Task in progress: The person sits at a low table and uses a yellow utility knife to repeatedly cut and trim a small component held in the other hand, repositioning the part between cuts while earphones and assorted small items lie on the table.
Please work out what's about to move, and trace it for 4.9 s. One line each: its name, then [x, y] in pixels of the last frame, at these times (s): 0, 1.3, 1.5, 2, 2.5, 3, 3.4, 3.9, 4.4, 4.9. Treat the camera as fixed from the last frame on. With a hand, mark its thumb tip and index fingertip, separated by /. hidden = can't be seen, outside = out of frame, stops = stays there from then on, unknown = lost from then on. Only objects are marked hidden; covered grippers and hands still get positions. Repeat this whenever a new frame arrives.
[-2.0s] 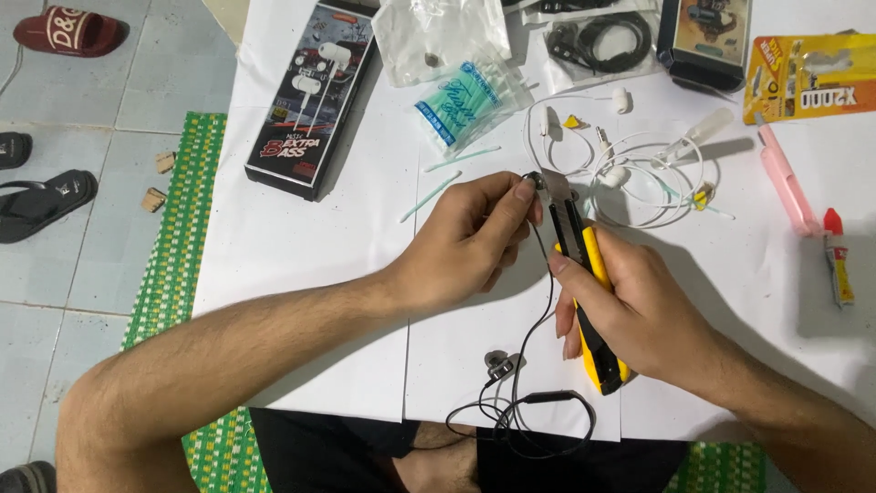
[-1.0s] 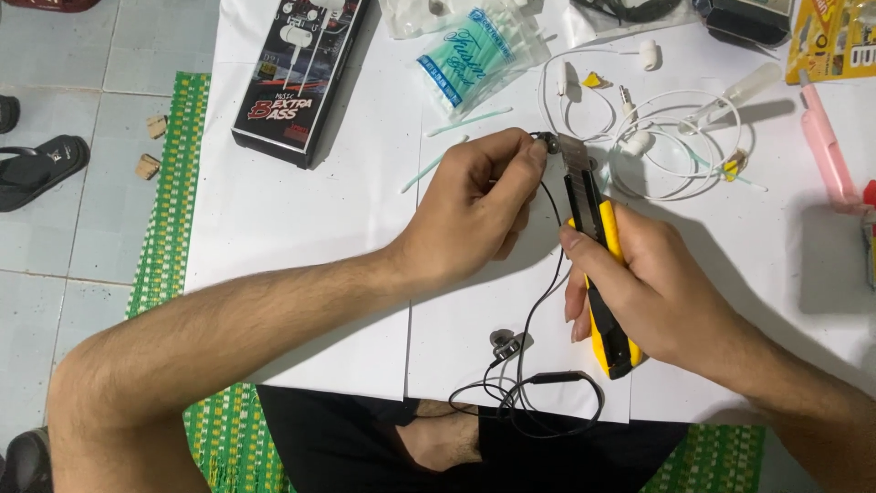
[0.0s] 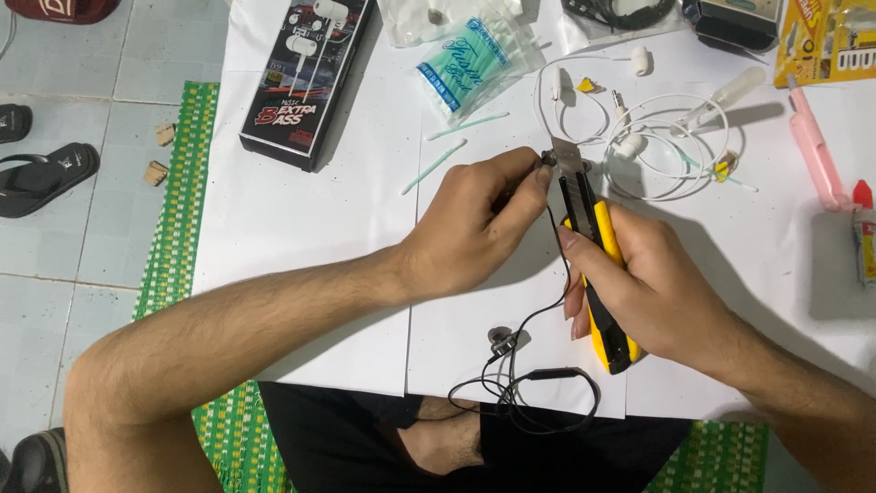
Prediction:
yellow and black utility knife: [593, 255] [598, 259] [598, 251] [613, 251] [606, 248] [606, 248] [605, 247] [606, 250] [608, 252] [598, 258]
black wired earphones: [547, 159] [540, 154] [534, 145] [548, 155] [546, 141] [551, 145] [548, 134] [548, 141] [553, 147] [545, 142]
left hand: [544, 181]/[538, 214] [544, 184]/[510, 208] [533, 175]/[515, 135] [529, 188]/[564, 145] [526, 173]/[557, 130] [535, 175]/[567, 141] [532, 164]/[564, 130] [532, 171]/[565, 136] [533, 173]/[568, 154] [525, 167]/[561, 139]
right hand: [568, 247]/[573, 263] [567, 250]/[576, 269] [570, 244]/[572, 261] [583, 246]/[576, 246] [578, 236]/[566, 243] [577, 230]/[565, 245] [576, 227]/[563, 239] [577, 228]/[564, 245] [579, 230]/[584, 264] [573, 237]/[564, 255]

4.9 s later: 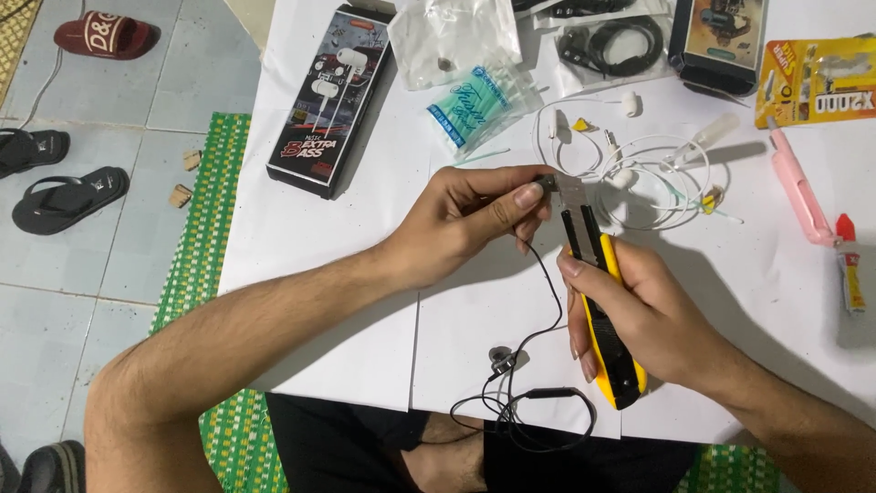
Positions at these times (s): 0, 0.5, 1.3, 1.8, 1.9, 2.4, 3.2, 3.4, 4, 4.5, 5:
left hand: [527, 204]/[559, 181] [535, 217]/[563, 193] [537, 203]/[563, 177] [541, 216]/[564, 193] [539, 207]/[559, 180] [533, 190]/[549, 169] [539, 205]/[559, 186] [541, 208]/[562, 184] [542, 201]/[565, 182] [538, 193]/[558, 174] [544, 207]/[559, 181]
right hand: [571, 269]/[563, 285] [569, 268]/[562, 291] [565, 260]/[570, 291] [566, 259]/[574, 303] [565, 253]/[573, 293] [565, 249]/[570, 308] [568, 250]/[577, 315] [570, 249]/[578, 314] [569, 241]/[583, 313] [569, 252]/[580, 299] [573, 254]/[580, 300]

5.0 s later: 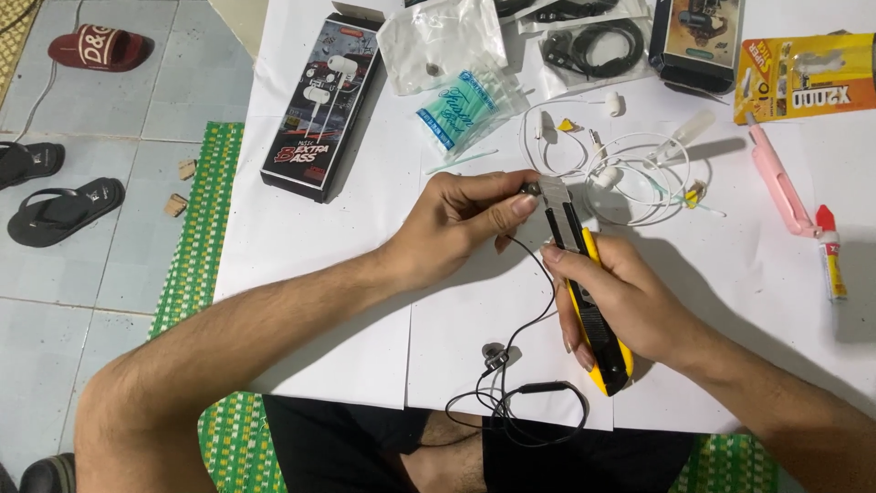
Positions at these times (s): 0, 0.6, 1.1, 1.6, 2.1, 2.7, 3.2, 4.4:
left hand: [524, 207]/[539, 181] [520, 198]/[535, 177] [519, 196]/[535, 175] [527, 216]/[541, 191] [522, 213]/[543, 194] [515, 202]/[545, 192] [520, 204]/[550, 198] [528, 201]/[550, 179]
right hand: [556, 252]/[565, 297] [553, 249]/[566, 302] [552, 251]/[570, 313] [553, 254]/[573, 321] [554, 245]/[573, 308] [554, 254]/[574, 317] [555, 253]/[583, 326] [556, 246]/[569, 291]

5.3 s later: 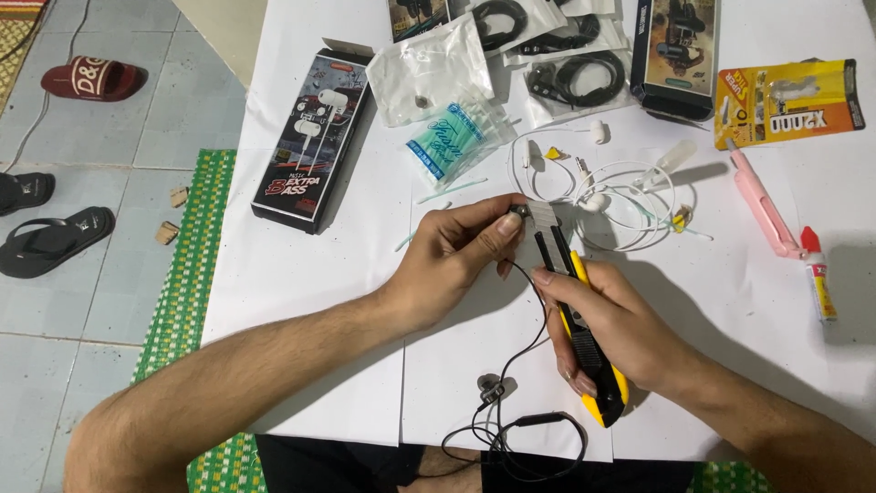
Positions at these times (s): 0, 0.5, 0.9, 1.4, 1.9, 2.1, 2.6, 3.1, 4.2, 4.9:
black wired earphones: [520, 211] [524, 214] [526, 216] [528, 217] [522, 209] [525, 212] [530, 217] [529, 221] [537, 231] [531, 239]
left hand: [510, 222]/[529, 204] [516, 228]/[534, 205] [517, 231]/[536, 207] [522, 233]/[540, 214] [511, 220]/[532, 207] [515, 226]/[535, 210] [520, 235]/[537, 214] [520, 240]/[538, 220] [524, 244]/[552, 219] [523, 253]/[547, 226]
right hand: [543, 273]/[556, 314] [541, 270]/[553, 318] [544, 269]/[553, 317] [550, 275]/[568, 325] [548, 276]/[570, 334] [546, 276]/[574, 345] [549, 277]/[568, 332] [549, 278]/[573, 335] [555, 271]/[577, 349] [548, 290]/[572, 352]

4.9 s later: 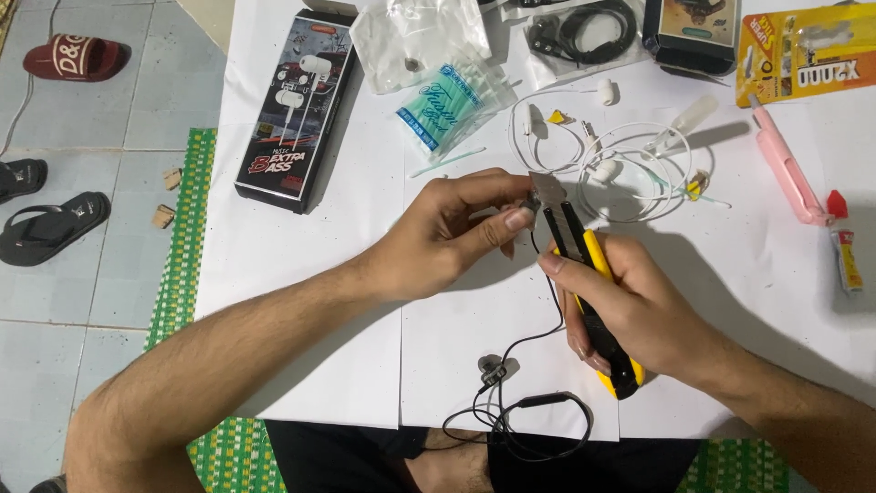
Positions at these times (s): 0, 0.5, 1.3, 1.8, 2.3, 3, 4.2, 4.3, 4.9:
black wired earphones: [530, 204] [529, 195] [530, 189] [529, 182] [534, 193] [527, 192] [527, 191] [526, 193] [529, 200]
left hand: [521, 220]/[546, 190] [515, 213]/[540, 189] [519, 207]/[543, 180] [516, 202]/[537, 175] [523, 214]/[550, 197] [518, 208]/[545, 217] [516, 212]/[543, 195] [516, 214]/[543, 197] [518, 219]/[546, 205]
right hand: [548, 259]/[575, 324] [553, 261]/[569, 305] [552, 267]/[564, 297] [550, 252]/[570, 311] [554, 269]/[551, 288] [543, 255]/[559, 314] [542, 255]/[563, 304] [539, 257]/[565, 305] [544, 255]/[572, 305]

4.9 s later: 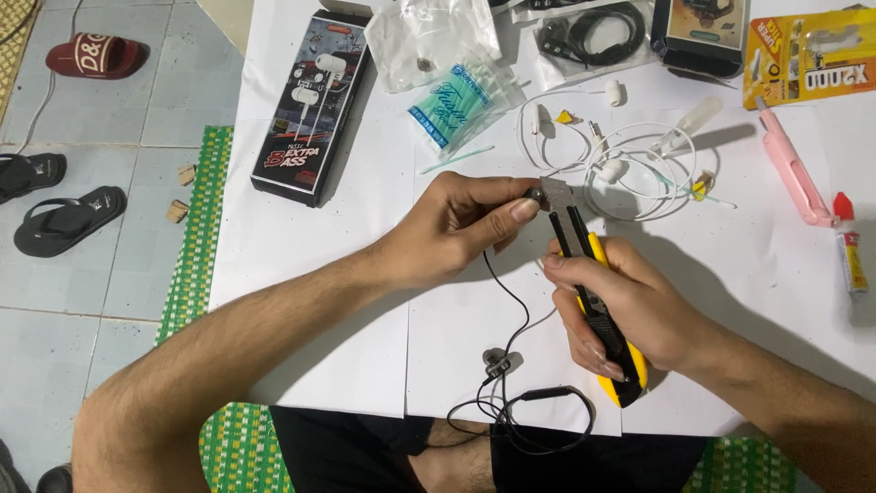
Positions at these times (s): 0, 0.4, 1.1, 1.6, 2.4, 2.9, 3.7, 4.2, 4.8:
left hand: [525, 214]/[553, 201] [522, 204]/[552, 202] [523, 200]/[554, 198] [523, 197]/[550, 191] [526, 216]/[552, 210] [523, 195]/[548, 187] [532, 220]/[556, 226] [515, 193]/[543, 187] [522, 208]/[549, 203]
right hand: [551, 251]/[578, 300] [549, 250]/[579, 302] [557, 252]/[540, 284] [551, 262]/[547, 283] [549, 254]/[564, 313] [553, 258]/[537, 286] [550, 257]/[562, 307] [554, 259]/[535, 289] [556, 262]/[528, 284]

